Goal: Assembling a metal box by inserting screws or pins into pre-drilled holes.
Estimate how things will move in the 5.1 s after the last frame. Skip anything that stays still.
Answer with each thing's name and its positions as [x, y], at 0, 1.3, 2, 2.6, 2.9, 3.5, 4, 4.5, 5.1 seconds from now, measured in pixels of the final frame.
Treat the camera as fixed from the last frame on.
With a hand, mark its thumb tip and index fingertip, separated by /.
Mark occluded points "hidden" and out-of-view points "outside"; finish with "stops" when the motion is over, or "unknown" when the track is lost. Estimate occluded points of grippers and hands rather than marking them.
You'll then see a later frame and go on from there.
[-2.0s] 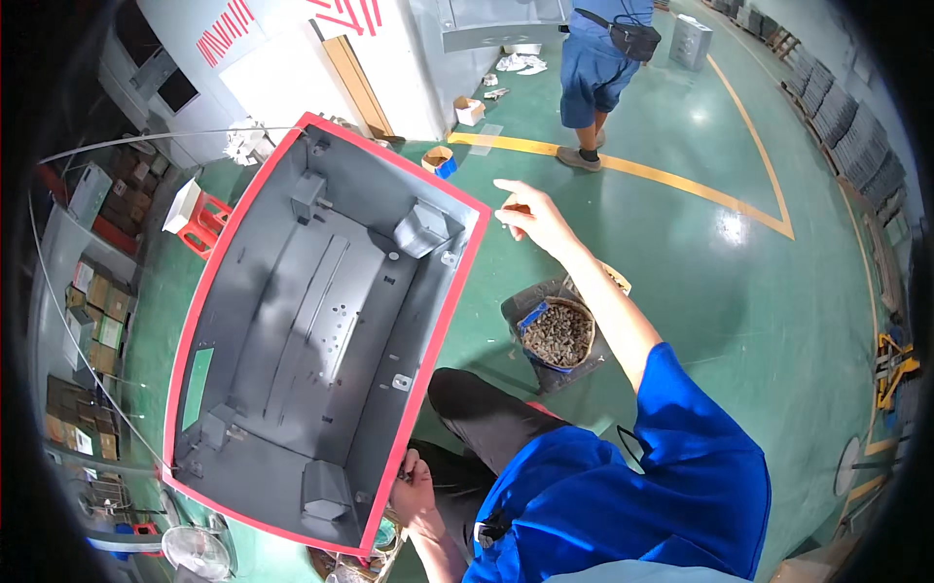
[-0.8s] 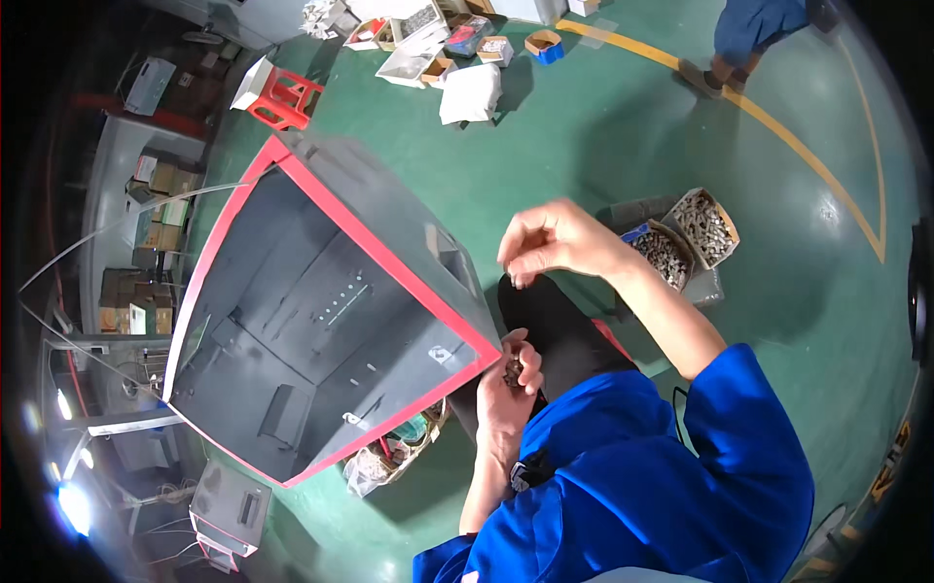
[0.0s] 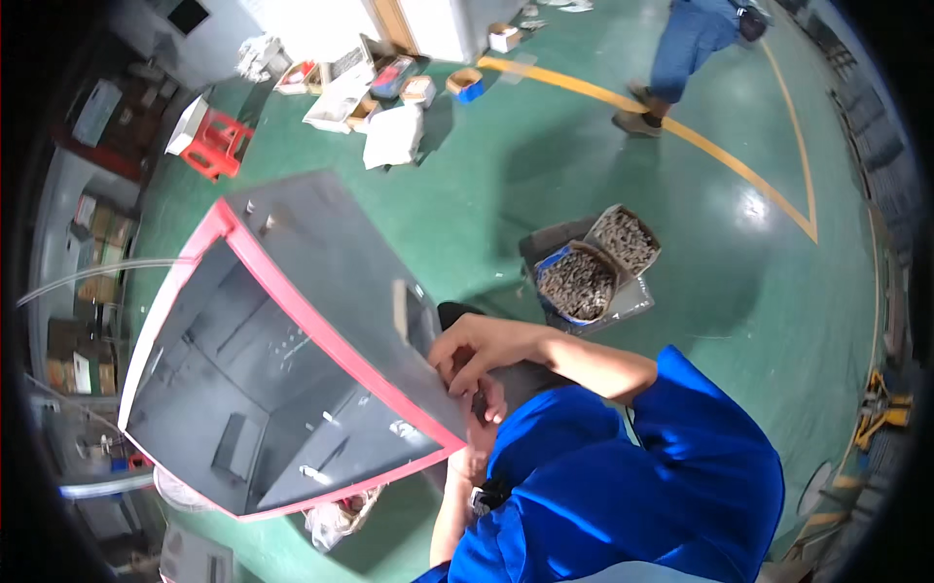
gray metal box with red rim: [292, 350] [252, 429] [284, 439] [267, 425] [258, 439] [215, 508] [214, 494] [223, 490] [215, 527]
handful of small dark screws: hidden [383, 486] [361, 493] [361, 480] [355, 484] [339, 511] [341, 516] [363, 498] [390, 474]
small pale pin: hidden hidden hidden hidden hidden [289, 338] [255, 372] hidden hidden
left hand: [463, 379]/[483, 393] [364, 474]/[361, 450] [339, 474]/[336, 473] [337, 469]/[336, 471] [334, 475]/[332, 477] [319, 507]/[322, 507] [322, 513]/[324, 512] [319, 520]/[322, 520] [371, 463]/[375, 458]
right hand: [456, 393]/[437, 383] [437, 456]/[423, 454] [377, 461]/[367, 452] [621, 259]/[622, 254] [626, 257]/[625, 250] [290, 328]/[287, 324] [252, 365]/[250, 362] [246, 386]/[242, 384] [281, 391]/[269, 377]

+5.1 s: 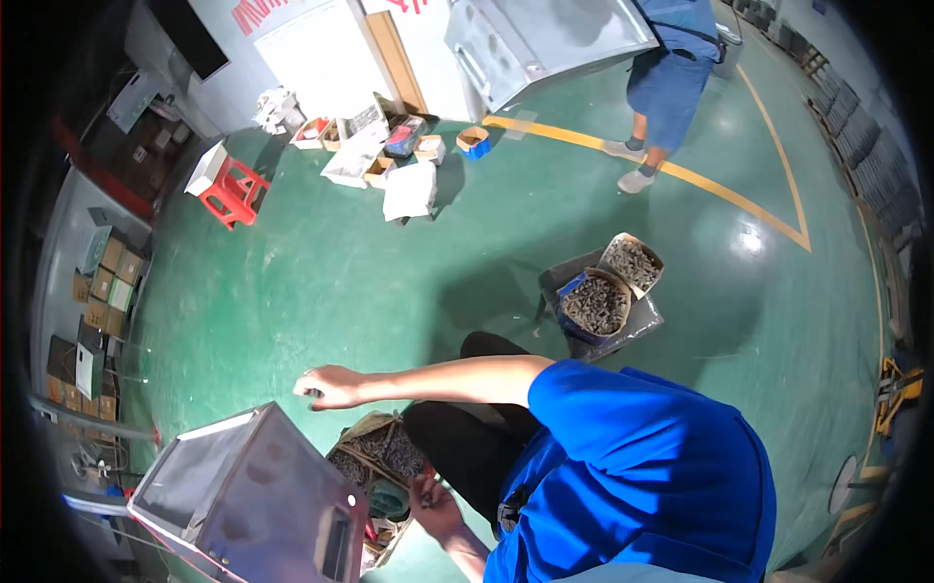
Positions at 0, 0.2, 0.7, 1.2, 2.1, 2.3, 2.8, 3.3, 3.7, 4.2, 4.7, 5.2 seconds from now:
gray metal box with red rim: [547, 41] [547, 41] [547, 41] [547, 41] [547, 41] [547, 41] [524, 137] [524, 100] [516, 108] [456, 160] stops
handful of small dark screws: [429, 496] [462, 471] [474, 451] [477, 450] [489, 446] [491, 447] [493, 446] [489, 457] [485, 457] hidden hidden hidden
left hand: [409, 485]/[413, 480] [445, 454]/[450, 449] [456, 428]/[463, 424] [462, 434]/[470, 427] [480, 429]/[487, 419] [479, 421]/[493, 418] [479, 424]/[497, 431] [471, 436]/[488, 438] [469, 438]/[487, 441] [479, 420]/[507, 435] [498, 416]/[528, 435] [522, 426]/[533, 422]
right hand: [318, 406]/[305, 393] [407, 385]/[404, 380] [495, 335]/[492, 331] [503, 345]/[502, 343] [544, 291]/[542, 279] [507, 390]/[505, 381] [588, 168]/[609, 117] [466, 175]/[477, 167] [425, 193]/[444, 183] [485, 320]/[480, 315] [514, 419]/[512, 413] [503, 387]/[499, 384]

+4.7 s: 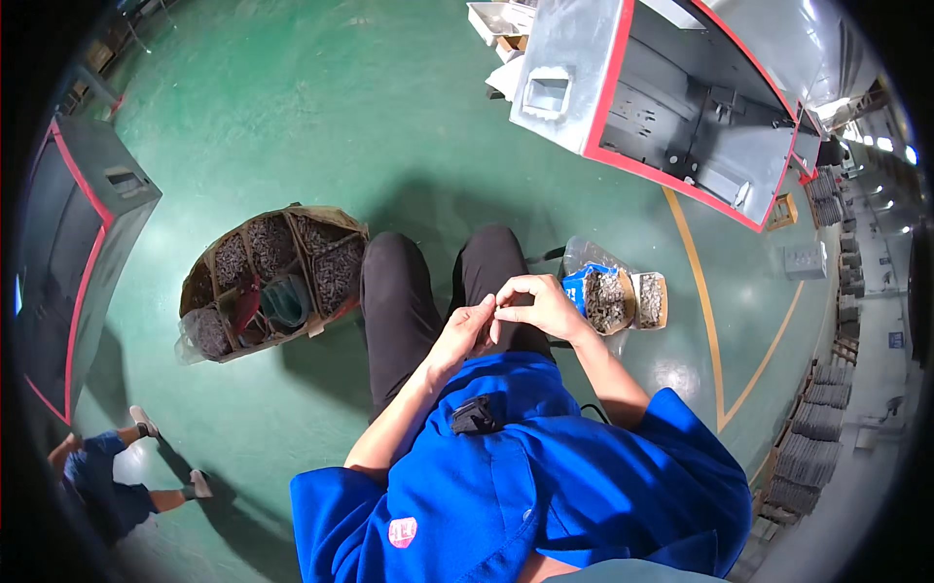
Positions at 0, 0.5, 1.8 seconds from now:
left hand: [487, 296]/[494, 336] [481, 326]/[492, 330] [432, 318]/[443, 326]
right hand: [501, 311]/[502, 305] [525, 275]/[525, 269] [526, 233]/[530, 224]

